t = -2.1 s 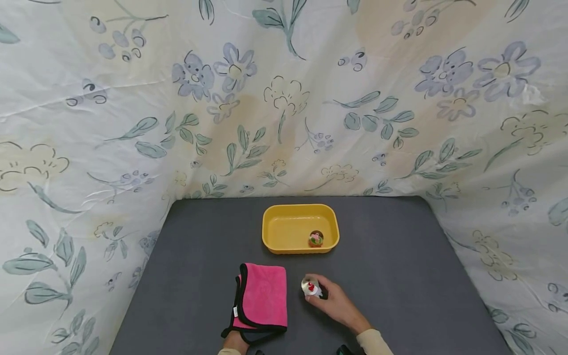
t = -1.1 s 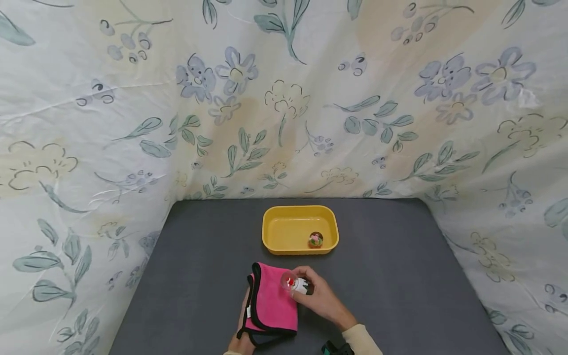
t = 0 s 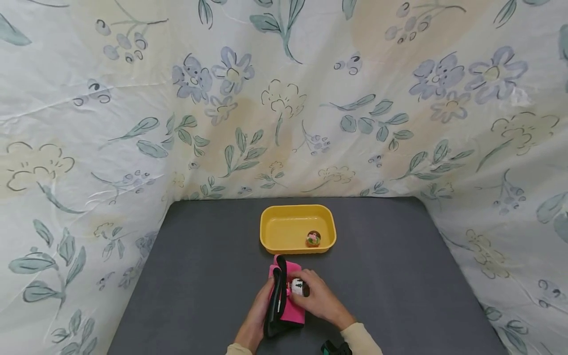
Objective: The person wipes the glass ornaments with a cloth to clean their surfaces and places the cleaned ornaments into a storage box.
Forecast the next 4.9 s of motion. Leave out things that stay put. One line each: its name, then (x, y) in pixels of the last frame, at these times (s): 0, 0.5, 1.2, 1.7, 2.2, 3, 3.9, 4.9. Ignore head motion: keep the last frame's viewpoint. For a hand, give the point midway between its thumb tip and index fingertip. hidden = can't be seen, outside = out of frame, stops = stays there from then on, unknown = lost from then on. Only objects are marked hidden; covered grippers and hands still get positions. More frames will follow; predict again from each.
glass snow globe with white base: (294, 287) (292, 283) (289, 280) (288, 279) (288, 278) (289, 276) (289, 274) (286, 279)
left hand: (281, 280) (276, 278) (276, 277) (275, 276) (276, 273) stops

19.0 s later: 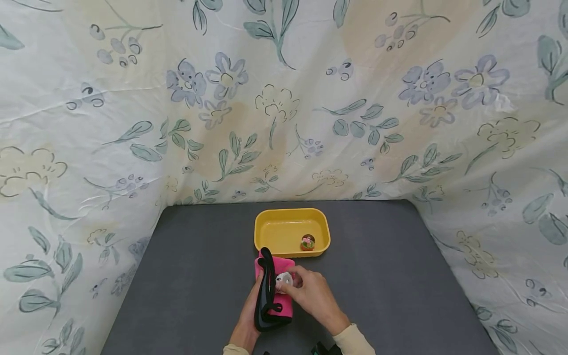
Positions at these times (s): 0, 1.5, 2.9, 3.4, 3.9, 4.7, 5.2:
glass snow globe with white base: (284, 281) (284, 282) (291, 271) (293, 273) (290, 278) (284, 284) (282, 283)
right hand: (283, 281) (279, 285) (290, 272) (291, 272) (286, 280) (279, 285) (279, 283)

